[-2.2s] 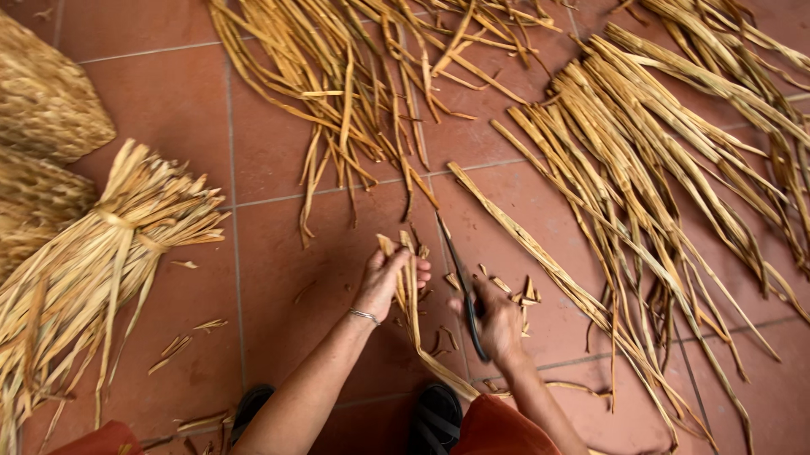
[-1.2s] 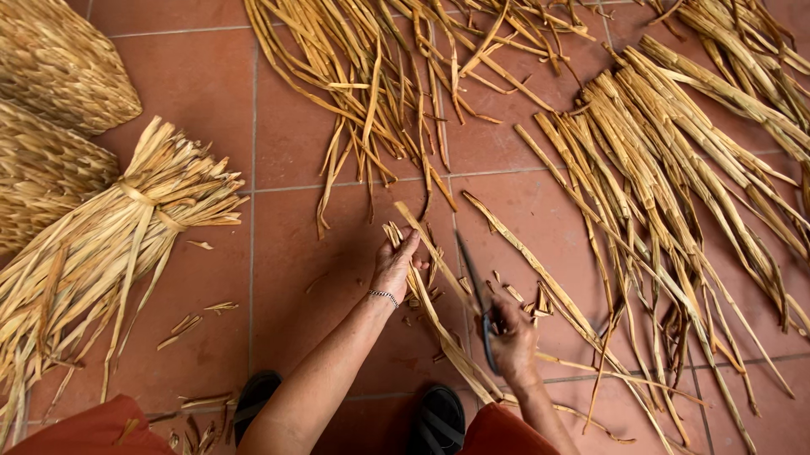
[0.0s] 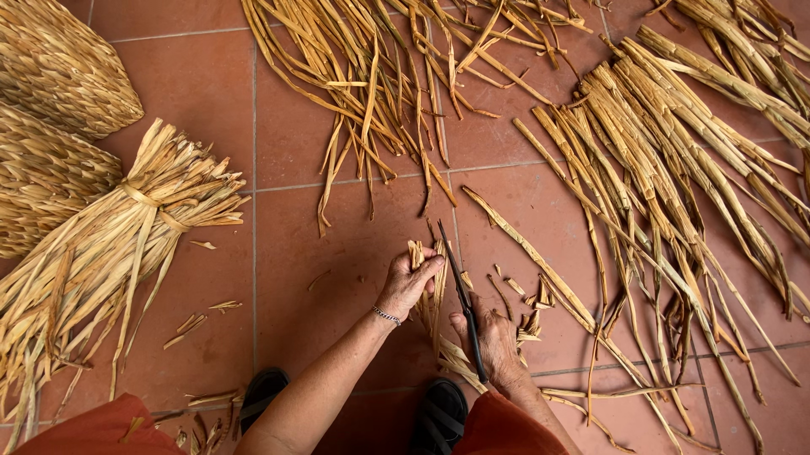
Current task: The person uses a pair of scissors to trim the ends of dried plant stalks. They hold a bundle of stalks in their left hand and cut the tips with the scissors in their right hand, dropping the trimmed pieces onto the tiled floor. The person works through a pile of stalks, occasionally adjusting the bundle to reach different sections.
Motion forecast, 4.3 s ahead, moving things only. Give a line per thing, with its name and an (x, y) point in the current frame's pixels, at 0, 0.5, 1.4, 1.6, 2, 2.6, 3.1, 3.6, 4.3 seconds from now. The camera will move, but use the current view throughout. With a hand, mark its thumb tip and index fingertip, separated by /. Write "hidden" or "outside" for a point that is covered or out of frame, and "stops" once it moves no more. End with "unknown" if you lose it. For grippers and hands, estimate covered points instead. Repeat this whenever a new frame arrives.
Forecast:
black-handled metal scissors: (464, 303) (546, 249) (475, 306) (473, 301) (469, 304) (469, 308) (562, 237) (544, 264) (443, 366)
untied bunch of dried stalks: (432, 311) (426, 314) (432, 302) (432, 302) (437, 304) (437, 307) (435, 306) (427, 314) (458, 313)
long pale dried stalk: (618, 234) (618, 234) (618, 234) (618, 234) (618, 234) (618, 234) (618, 234) (599, 215) (531, 265)
wide curved dried stalk: hidden hidden hidden hidden hidden hidden hidden (594, 209) (587, 232)
left hand: (440, 260)/(441, 263) (419, 249)/(421, 251) (424, 241)/(428, 233) (430, 246)/(434, 247) (438, 254)/(442, 253) (436, 252)/(439, 256) (413, 239)/(423, 242) (429, 254)/(434, 256) (438, 250)/(440, 246)
right hand: (450, 314)/(468, 294) (541, 263)/(557, 246) (463, 327)/(479, 297) (459, 320)/(477, 287) (452, 319)/(478, 286) (455, 322)/(477, 293) (551, 252)/(574, 234) (555, 267)/(552, 262) (449, 390)/(444, 365)

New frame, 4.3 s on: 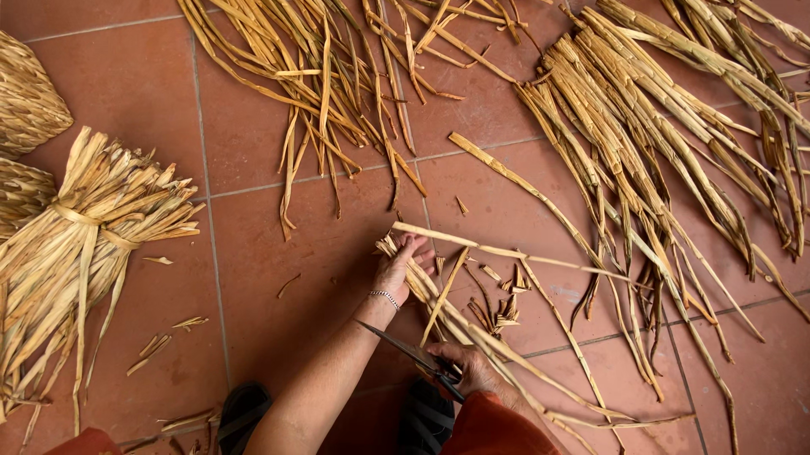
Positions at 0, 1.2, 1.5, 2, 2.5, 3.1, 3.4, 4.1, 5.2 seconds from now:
black-handled metal scissors: (424, 360) (472, 259) (478, 248) (540, 189) (456, 293) (448, 291) (445, 287) (457, 255) (445, 251)
untied bunch of dried stalks: (437, 303) (433, 315) (437, 315) (413, 312) (420, 290) (415, 307) (416, 311) (417, 336) (455, 325)
wide curved dried stalk: (557, 212) (557, 212) (557, 212) (571, 217) (437, 282) hidden hidden hidden hidden
left hand: (413, 241)/(415, 236) (434, 260)/(433, 257) (432, 258)/(435, 257) (418, 256)/(420, 253) (383, 217)/(386, 214) (413, 243)/(413, 246) (416, 248)/(415, 250) (414, 278)/(424, 282) (467, 257)/(463, 252)
right hand: (430, 384)/(424, 359) (451, 277)/(459, 259) (469, 255)/(471, 242) (543, 194)/(550, 186) (455, 309)/(463, 286) (434, 303)/(455, 269) (430, 303)/(456, 271) (460, 271)/(472, 246) (471, 281)/(470, 278)

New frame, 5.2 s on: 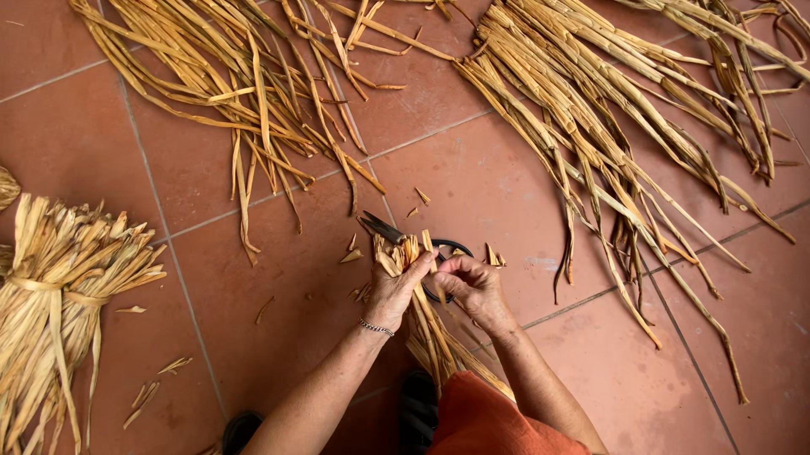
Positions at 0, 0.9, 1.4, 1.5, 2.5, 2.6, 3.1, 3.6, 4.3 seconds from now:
black-handled metal scissors: (413, 246) (413, 246) (413, 246) (413, 246) (413, 246) (413, 246) (414, 264) (414, 292) (400, 308)
untied bunch of dried stalks: (428, 325) (394, 323) (392, 329) (392, 327) (385, 332) stops
long greenish dried stalk: hidden (608, 207) (594, 276) (554, 279) stops
thin tapered dried stalk: hidden hidden (465, 244) (461, 261) stops
left hand: (426, 256)/(422, 251) (384, 267)/(384, 265) (380, 272)/(376, 261) (382, 274)/(377, 265) (370, 266)/(366, 260) (366, 268)/(363, 264) (351, 269)/(352, 263) (359, 270)/(358, 264) (363, 271)/(363, 265)
right hand: (437, 277)/(436, 275) (524, 167)/(526, 149) (468, 238)/(485, 210) (458, 233)/(471, 206) (390, 314)/(393, 311) (402, 302)/(400, 301) (436, 292)/(432, 265) (414, 317)/(417, 283) (395, 337)/(409, 293)

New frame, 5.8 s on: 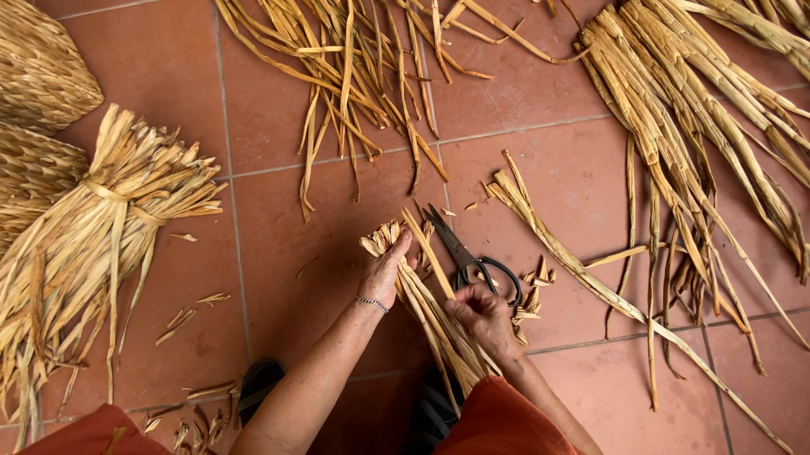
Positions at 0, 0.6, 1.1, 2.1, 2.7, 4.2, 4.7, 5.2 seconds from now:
black-handled metal scissors: (467, 260) (464, 262) (452, 285) (458, 271) (465, 258) (466, 268) (450, 293) (450, 292)
long greenish dried stalk: (623, 305) (623, 305) (623, 305) (623, 305) (659, 318) (569, 350) stops
left hand: (406, 236)/(410, 235) (408, 245)/(409, 240) (411, 243)/(412, 237) (414, 248)/(419, 247) (419, 249)/(427, 255) (416, 247)/(419, 243) stops
right hand: (450, 304)/(453, 303) (475, 291)/(480, 272) (448, 313)/(459, 277) (450, 296)/(472, 261) (530, 232)/(539, 216) (459, 293)/(472, 263) (440, 326)/(466, 275) (445, 318)/(461, 284)

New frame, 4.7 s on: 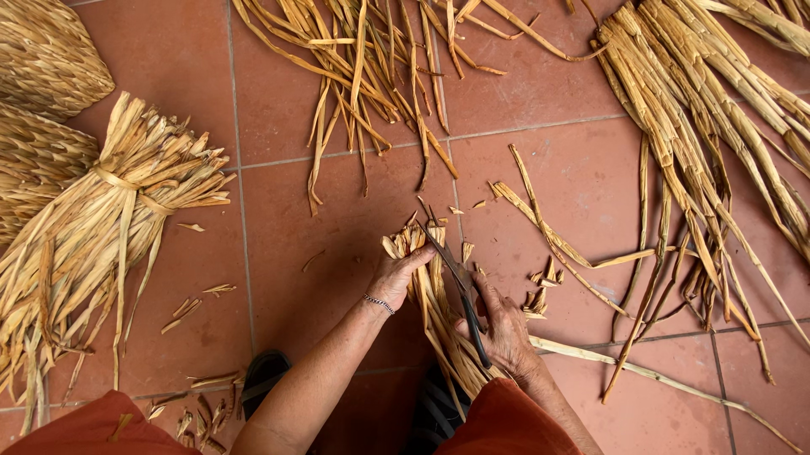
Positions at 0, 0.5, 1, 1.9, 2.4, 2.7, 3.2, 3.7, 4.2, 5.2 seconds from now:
black-handled metal scissors: (463, 291) (464, 290) (480, 256) (479, 251) (479, 251) (479, 251) (479, 251) (479, 251) (479, 251) (472, 263)
untied bunch of dried stalks: (439, 316) (439, 316) (437, 321) (457, 317) (443, 313) (440, 313) (434, 308) (447, 333) (440, 327) (445, 325)
long greenish dried stalk: (589, 355) (588, 356) (604, 352) (601, 349) (602, 344) (598, 334) (588, 357) (599, 400) hidden hidden
bent dried stalk: (557, 240) (557, 240) (557, 240) (489, 291) hidden hidden hidden hidden hidden hidden
broad dried stalk: hidden hidden hidden hidden hidden hidden (592, 240) (581, 263) (569, 251) hidden
left hand: (432, 248)/(432, 240) (428, 247)/(432, 239) (434, 259)/(436, 252) (443, 247)/(445, 240) (429, 240)/(434, 239) (439, 252)/(439, 251) (434, 254)/(433, 253) (453, 276)/(449, 282) (428, 257)/(434, 268) (432, 270)/(434, 266)
right hand: (451, 323)/(478, 273) (456, 315)/(473, 283) (483, 284)/(490, 252) (466, 278)/(471, 275) (485, 281)/(488, 280) (607, 230)/(635, 216) (586, 277)/(584, 277) (620, 329)/(620, 302) (547, 228)/(550, 227) (487, 297)/(494, 272)

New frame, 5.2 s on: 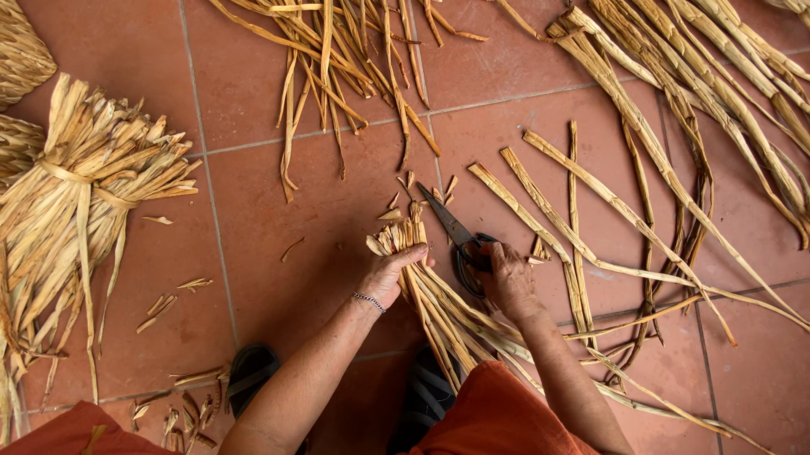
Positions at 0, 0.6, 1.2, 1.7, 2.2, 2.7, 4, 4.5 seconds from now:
black-handled metal scissors: (463, 240) (483, 239) (487, 230) (462, 287) (462, 285) (527, 202) (465, 286) (461, 284)
untied bunch of dried stalks: (437, 303) (447, 318) (452, 312) (442, 309) (439, 310) (435, 313) (440, 300) (440, 302)
left hand: (421, 249)/(423, 244) (451, 277)/(455, 262) (449, 259)/(453, 251) (430, 250)/(435, 242) (428, 249)/(432, 241) (432, 263)/(430, 249) (430, 242)/(427, 226) (428, 241)/(427, 224)
right hand: (480, 272)/(486, 246) (468, 277)/(480, 242) (469, 260)/(480, 234) (453, 307)/(473, 263) (449, 303)/(469, 278) (524, 218)/(536, 200) (455, 304)/(478, 270) (454, 306)/(473, 276)

